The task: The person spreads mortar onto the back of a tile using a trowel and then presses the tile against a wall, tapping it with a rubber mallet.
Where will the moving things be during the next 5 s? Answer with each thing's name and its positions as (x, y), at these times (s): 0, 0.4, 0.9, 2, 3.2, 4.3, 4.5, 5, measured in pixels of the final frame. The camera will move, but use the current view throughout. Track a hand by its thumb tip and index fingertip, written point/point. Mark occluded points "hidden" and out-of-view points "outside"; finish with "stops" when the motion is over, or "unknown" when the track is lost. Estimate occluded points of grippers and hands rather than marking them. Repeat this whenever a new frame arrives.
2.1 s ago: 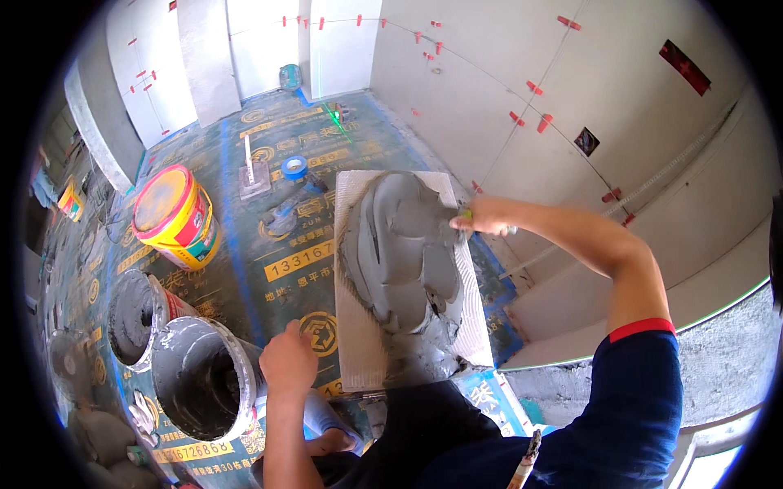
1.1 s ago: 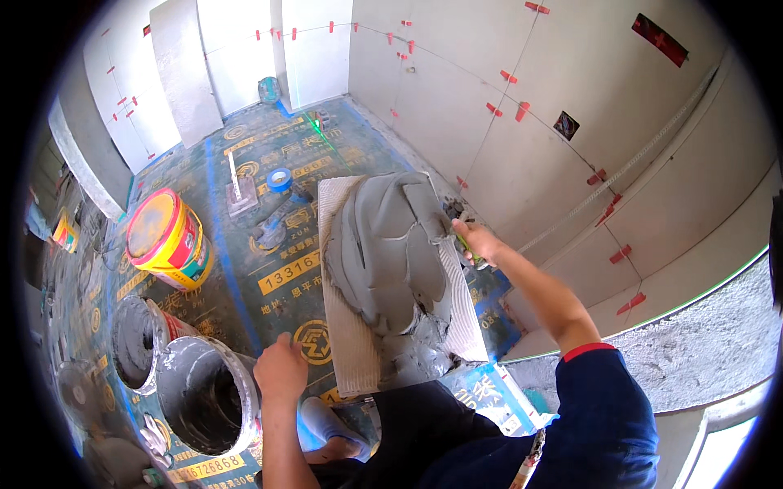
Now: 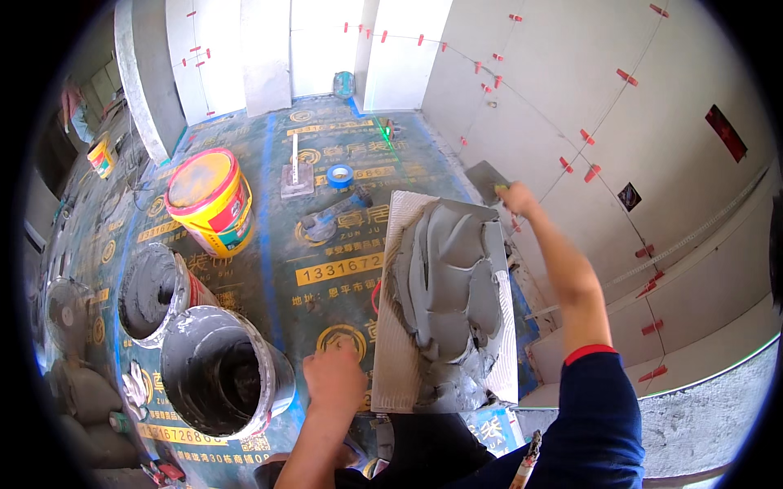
trowel with green handle: (493, 185) (433, 204) (483, 172) (517, 193) (409, 285) (385, 237) (374, 288) (446, 230)
left hand: (349, 363)/(341, 355) (362, 356)/(354, 345) (361, 363)/(352, 347) (364, 353)/(357, 341) (435, 415)/(430, 412) (438, 436)/(438, 435) (437, 430)/(437, 429) (429, 429)/(429, 427)
right hand: (492, 193)/(499, 195) (457, 195)/(458, 203) (499, 195)/(494, 180) (526, 217)/(534, 209) (426, 277)/(437, 283) (394, 228)/(407, 236) (387, 265)/(399, 273) (470, 216)/(479, 231)

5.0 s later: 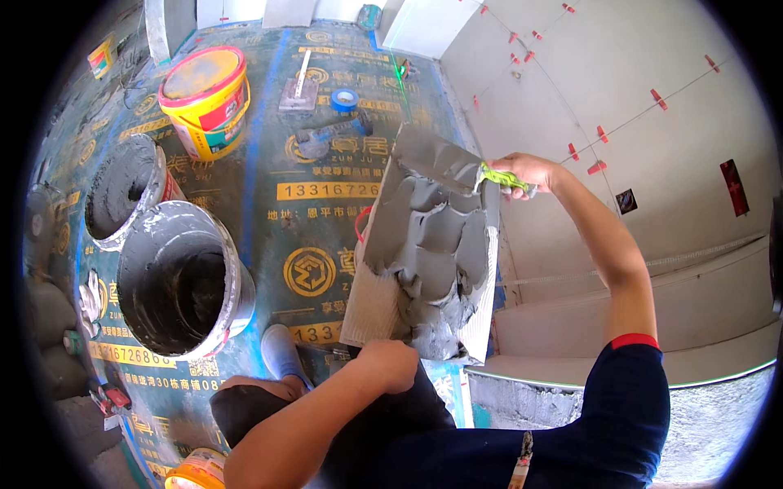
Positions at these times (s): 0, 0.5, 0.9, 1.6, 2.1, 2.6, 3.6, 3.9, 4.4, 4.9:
trowel with green handle: (460, 170) (478, 217) (489, 306) (514, 235) (472, 341) (461, 305) (472, 275) (423, 300) (422, 185) (383, 258)
left hand: (400, 371)/(399, 370) (405, 389)/(408, 382) (416, 410)/(421, 403) (418, 411)/(420, 401) (417, 440)/(420, 431) (411, 433)/(416, 428) (422, 428)/(417, 431) (421, 429)/(418, 432) (399, 433)/(412, 428) (418, 428)/(410, 430)
right hand: (488, 163)/(491, 181) (507, 230)/(508, 212) (531, 294)/(524, 285) (543, 227)/(540, 235) (513, 344)/(507, 376) (510, 320)/(513, 302) (505, 273)/(515, 287) (468, 305)/(478, 286) (463, 200)/(480, 190) (420, 255)/(425, 235)

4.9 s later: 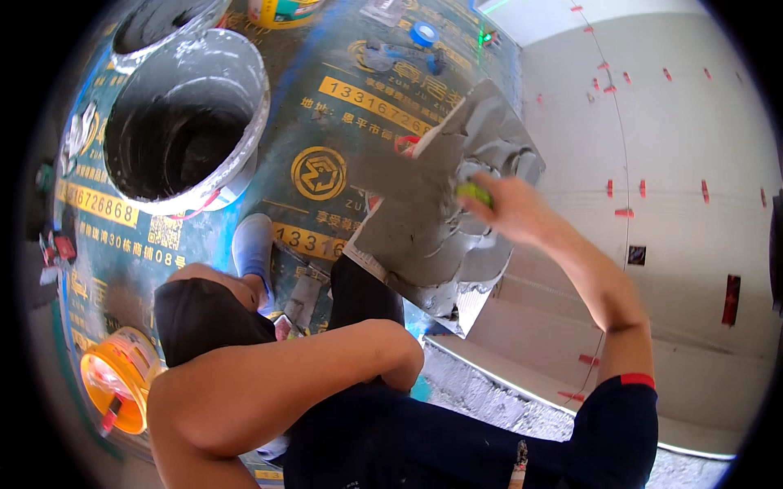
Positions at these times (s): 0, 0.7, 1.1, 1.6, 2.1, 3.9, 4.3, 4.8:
trowel with green handle: (426, 186) (414, 302) (431, 295) (532, 245) (519, 287) (494, 331) (513, 272) (531, 236)
left hand: (390, 382)/(377, 381) (379, 412)/(374, 406) (372, 425)/(376, 418) (374, 399)/(379, 391) (367, 382)/(368, 378) (349, 361)/(361, 350) (350, 357)/(362, 346) (352, 354)/(363, 343)
right hand: (468, 200)/(476, 185) (457, 334)/(466, 311) (472, 332)/(478, 320) (551, 278)/(555, 263) (545, 314)/(549, 305) (480, 364)/(484, 364) (506, 305)/(510, 309) (530, 258)/(522, 274)

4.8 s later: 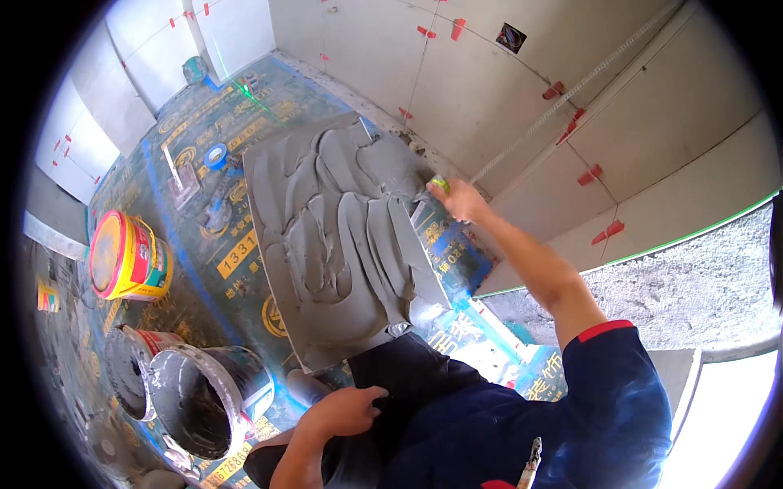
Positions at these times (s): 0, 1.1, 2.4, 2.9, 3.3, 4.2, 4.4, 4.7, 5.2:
trowel with green handle: (406, 172) (353, 97) (222, 364) (242, 137) (267, 158) (157, 381) (176, 398) (206, 377) (206, 377)
left hand: (375, 414)/(383, 396) (382, 413)/(390, 395) (389, 403)/(396, 383) (387, 395)/(390, 388) (390, 395)/(394, 388) (401, 394)/(403, 388) (393, 392)/(396, 390) (380, 399)/(384, 388) (232, 383)/(236, 386)
right hand: (426, 187)/(444, 197) (366, 106)/(383, 100) (248, 345)/(248, 329) (269, 138)/(270, 119) (301, 154)/(300, 136) (169, 349)/(172, 341) (203, 371)/(189, 367) (212, 348)/(197, 342) (449, 208)/(443, 217)

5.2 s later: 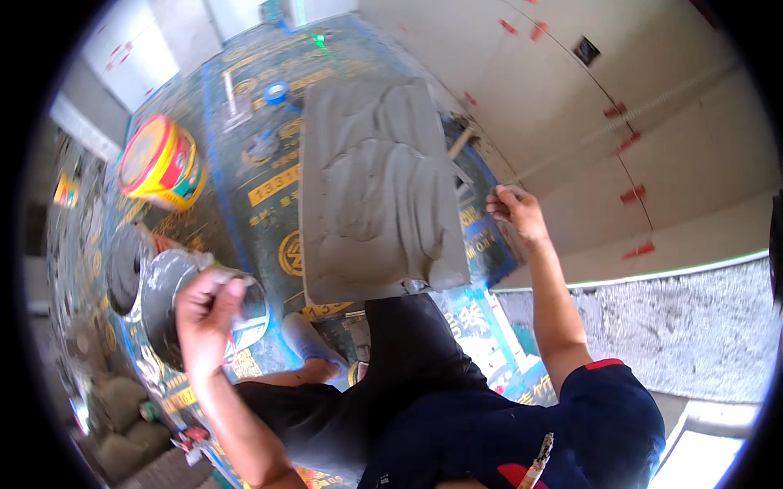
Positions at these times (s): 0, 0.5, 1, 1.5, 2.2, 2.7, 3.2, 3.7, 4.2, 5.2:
large rectangular tile: (377, 189) (377, 189) (364, 193) (367, 206) (372, 284) (460, 391) (542, 400) (556, 375) (556, 361) (555, 350)
left hand: (240, 278)/(242, 285) (279, 199)/(282, 200) (260, 167)/(273, 165) (268, 164)/(273, 159) (303, 178)/(305, 153) (403, 305)/(411, 248) (520, 326)/(530, 309) (548, 303)/(550, 303) (546, 286)/(546, 289) (541, 279)/(543, 283)
right hand: (500, 187)/(492, 194) (497, 226)/(487, 232) (461, 179)/(435, 177) (455, 204)/(431, 196) (476, 308)/(462, 295) (540, 421)/(537, 400) (567, 443)/(566, 429) (573, 421)/(574, 407) (572, 406)/(573, 393) (573, 395)/(576, 383)

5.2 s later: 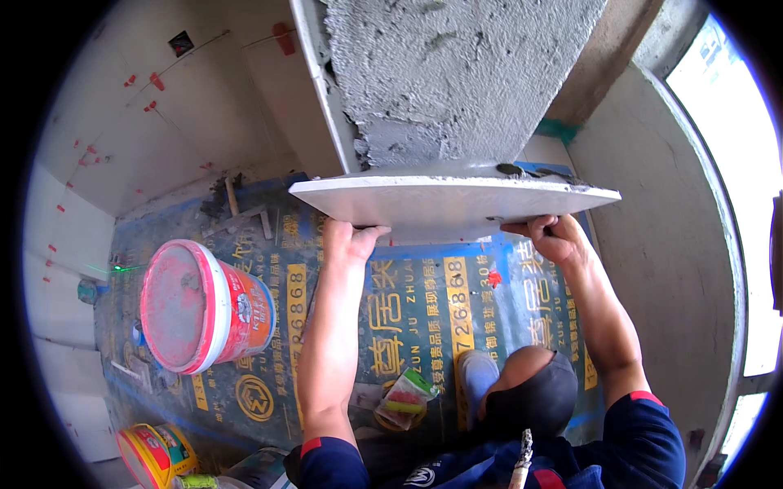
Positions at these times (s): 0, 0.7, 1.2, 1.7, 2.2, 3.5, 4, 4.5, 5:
large rectangular tile: (448, 205) (444, 195) (444, 192) (447, 191) (451, 168) (443, 152) stops
right hand: (535, 203)/(522, 191) (532, 190)/(515, 185) (531, 192)/(517, 182) (534, 190)/(518, 186) (531, 182)/(519, 174) (537, 184)/(502, 197) (439, 343)/(439, 355) (399, 382)/(398, 383) (404, 370)/(403, 372)

